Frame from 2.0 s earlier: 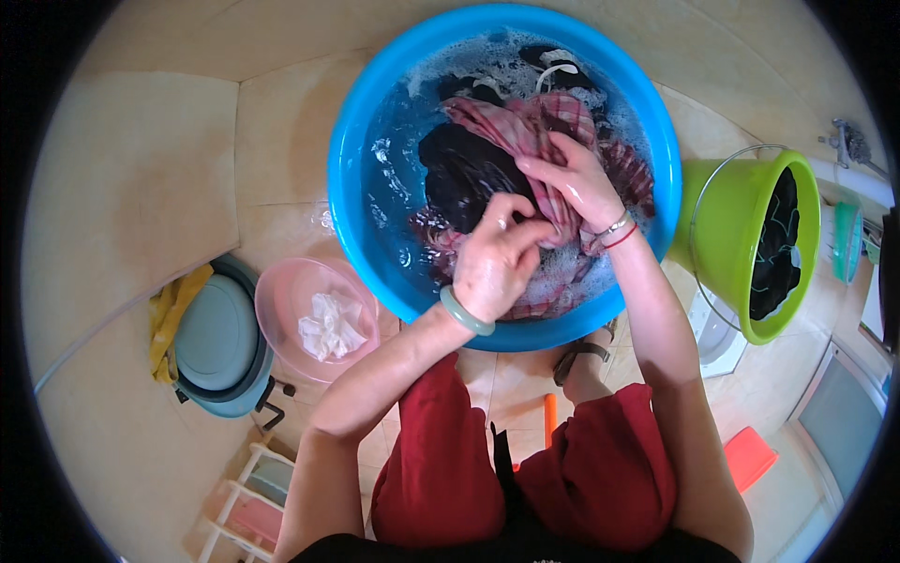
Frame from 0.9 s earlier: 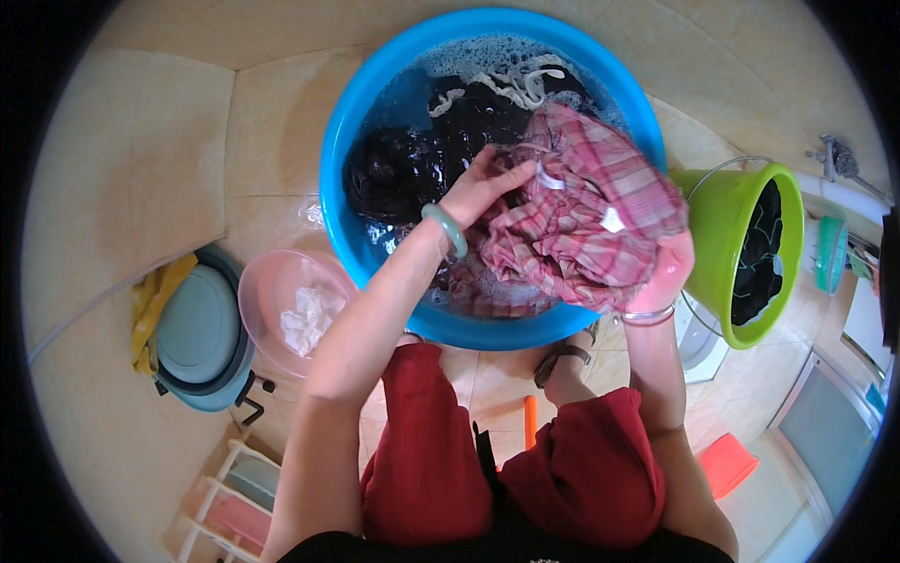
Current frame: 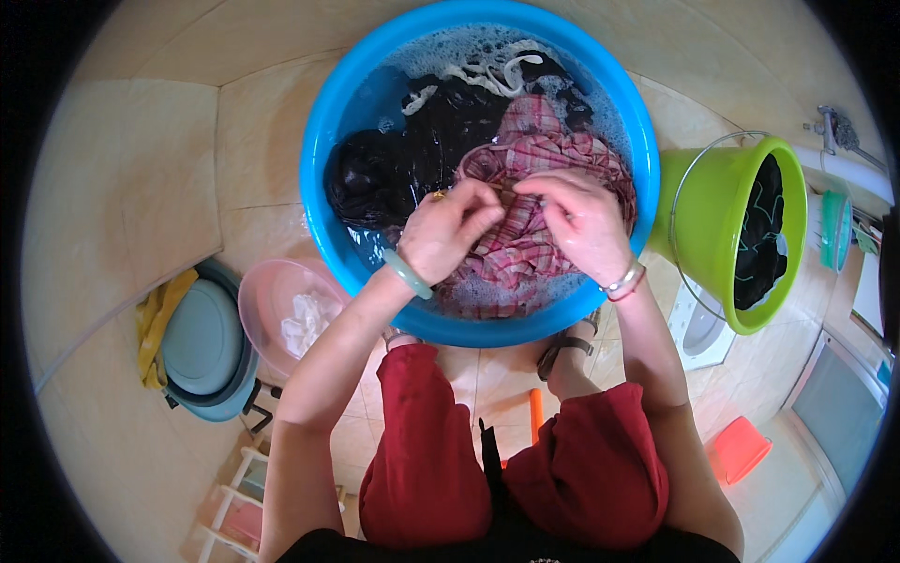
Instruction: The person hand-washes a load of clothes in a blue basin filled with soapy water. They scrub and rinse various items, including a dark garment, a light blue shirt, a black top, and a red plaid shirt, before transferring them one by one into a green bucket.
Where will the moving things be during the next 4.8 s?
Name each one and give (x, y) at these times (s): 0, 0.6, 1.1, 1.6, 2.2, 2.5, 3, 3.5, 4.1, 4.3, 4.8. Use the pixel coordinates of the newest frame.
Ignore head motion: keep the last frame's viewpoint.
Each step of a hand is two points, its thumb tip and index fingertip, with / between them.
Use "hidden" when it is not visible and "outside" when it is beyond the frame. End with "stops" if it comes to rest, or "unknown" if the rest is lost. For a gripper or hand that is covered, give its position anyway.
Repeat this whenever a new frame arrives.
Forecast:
red plaid garment: (532, 211) (520, 216) (528, 219) (514, 216) (510, 225) (459, 201) (393, 101) (514, 191) (514, 210) (504, 207) (502, 192)
left hand: (501, 220)/(490, 207) (566, 351)/(556, 331) (484, 305)/(477, 274) (447, 208)/(439, 201) (462, 206)/(451, 130) unknown
right hand: (554, 201)/(534, 182) (544, 167)/(538, 143) (614, 190)/(603, 183) (580, 221)/(593, 184) (572, 214)/(576, 155) (585, 111)/(500, 106) (603, 187)/(536, 180) (537, 184)/(542, 136) (497, 157)/(488, 134) (509, 155)/(505, 136) (510, 309)/(477, 311)

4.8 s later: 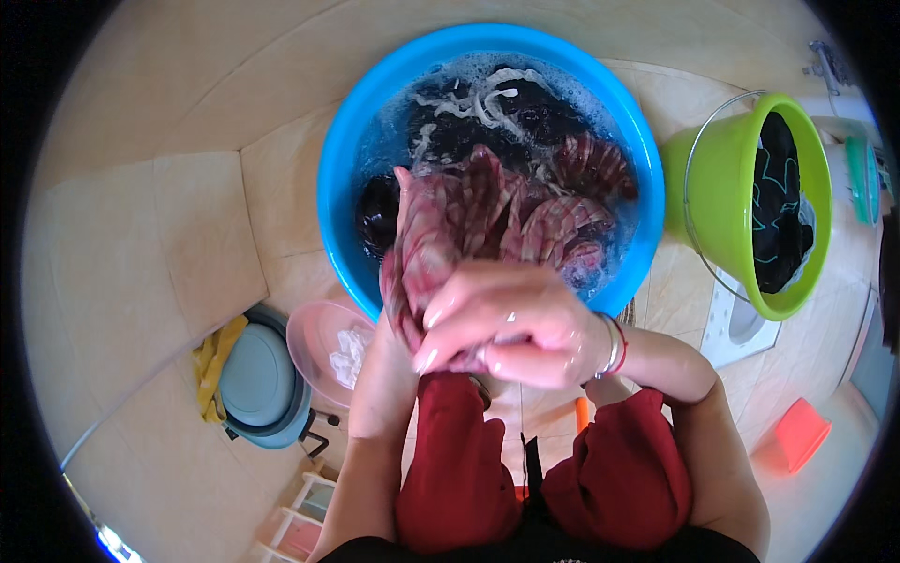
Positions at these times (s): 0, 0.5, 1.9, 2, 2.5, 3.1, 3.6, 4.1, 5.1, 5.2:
red plaid garment: (478, 225) (496, 204) (517, 221) (508, 228) (505, 217) (508, 220) (496, 247) (510, 230) (501, 232) (501, 231)
left hand: (410, 186)/(440, 154) (448, 199)/(464, 163) (466, 179)/(436, 151) (428, 169)/(423, 151) (409, 193)/(441, 162) (413, 221)/(419, 215) (444, 228)/(427, 173) (512, 285)/(508, 231) (476, 203)/(452, 159) (470, 201)/(447, 164)
right hand: (484, 338)/(438, 346) (437, 273)/(440, 246) (500, 175)/(499, 158) (474, 209)/(474, 192) (407, 298)/(411, 280) (544, 144)/(568, 115) (446, 273)/(467, 168) (550, 266)/(534, 195) (490, 188)/(499, 170) (499, 189)/(498, 170)

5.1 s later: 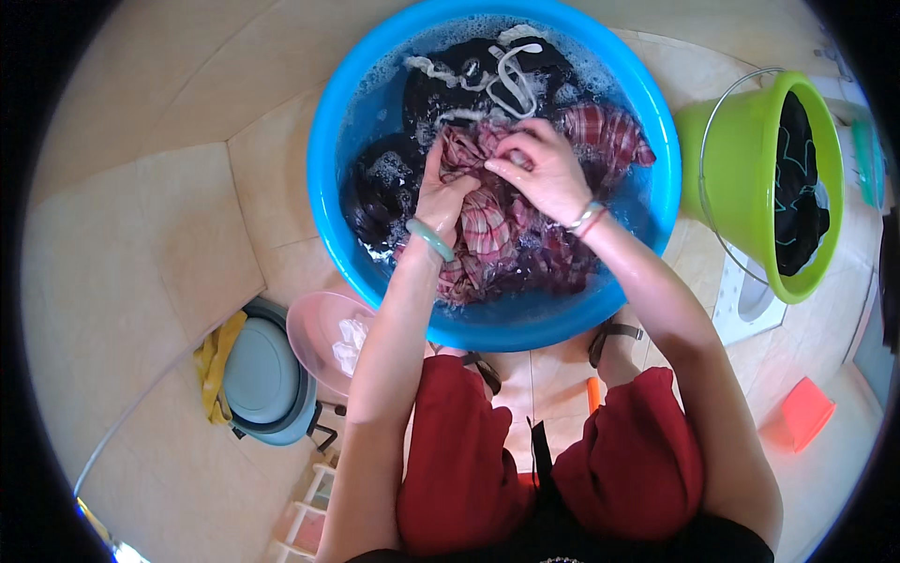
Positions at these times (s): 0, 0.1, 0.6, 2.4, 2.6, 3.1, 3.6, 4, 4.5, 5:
red plaid garment: (506, 211) (506, 210) (503, 190) (502, 183) (497, 185) (508, 177) (500, 199) (527, 178) (499, 241) (549, 248)
left hand: (479, 180)/(450, 135) (472, 179)/(444, 141) (432, 145)/(470, 141) (438, 160)/(446, 125) (424, 167)/(433, 131) (434, 162)/(444, 146) (443, 168)/(422, 150) (476, 100)/(461, 44) (337, 111)/(367, 88) (488, 247)/(443, 90)
right hand: (494, 164)/(503, 144) (502, 165)/(500, 145) (447, 281)/(436, 261) (436, 295)/(427, 278) (403, 283)/(393, 271) (417, 231)/(449, 226) (551, 100)/(562, 58) (484, 288)/(500, 167) (548, 287)/(533, 151) unknown

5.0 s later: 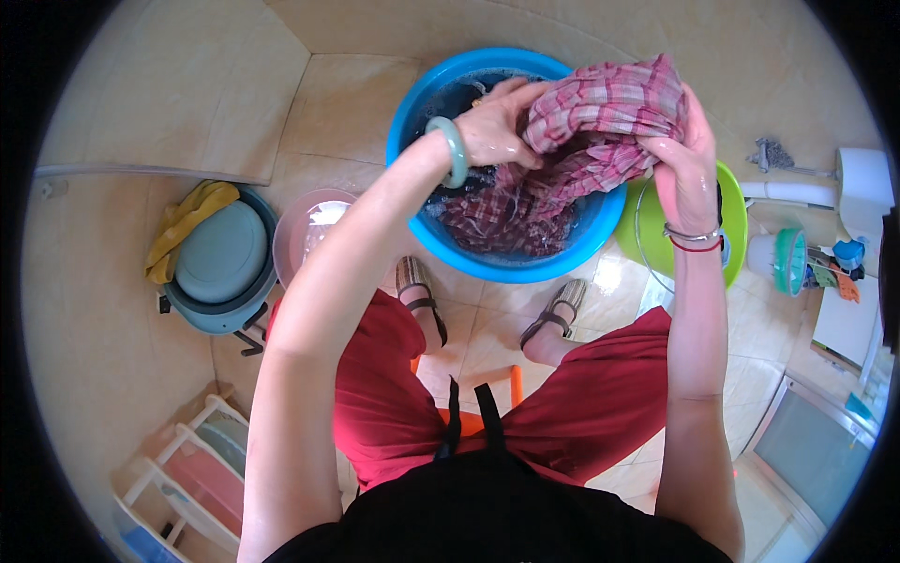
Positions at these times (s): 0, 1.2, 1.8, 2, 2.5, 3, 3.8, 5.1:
red plaid garment: (584, 141) (510, 198) (512, 193) (511, 177) (568, 160) (616, 128) (578, 147) (542, 161)
left hand: (536, 159)/(555, 87) (488, 192)/(491, 169) (487, 189)/(499, 162) (499, 197)/(503, 149) (594, 168)/(584, 100) (650, 186)/(642, 63) (612, 158)/(615, 156) (595, 168)/(561, 130)
right hand: (645, 134)/(652, 73) (518, 204)/(519, 180) (526, 193)/(523, 169) (531, 190)/(525, 159) (595, 147)/(611, 86) (693, 84)/(691, 39) (605, 95)/(567, 23) (603, 73)/(589, 88)

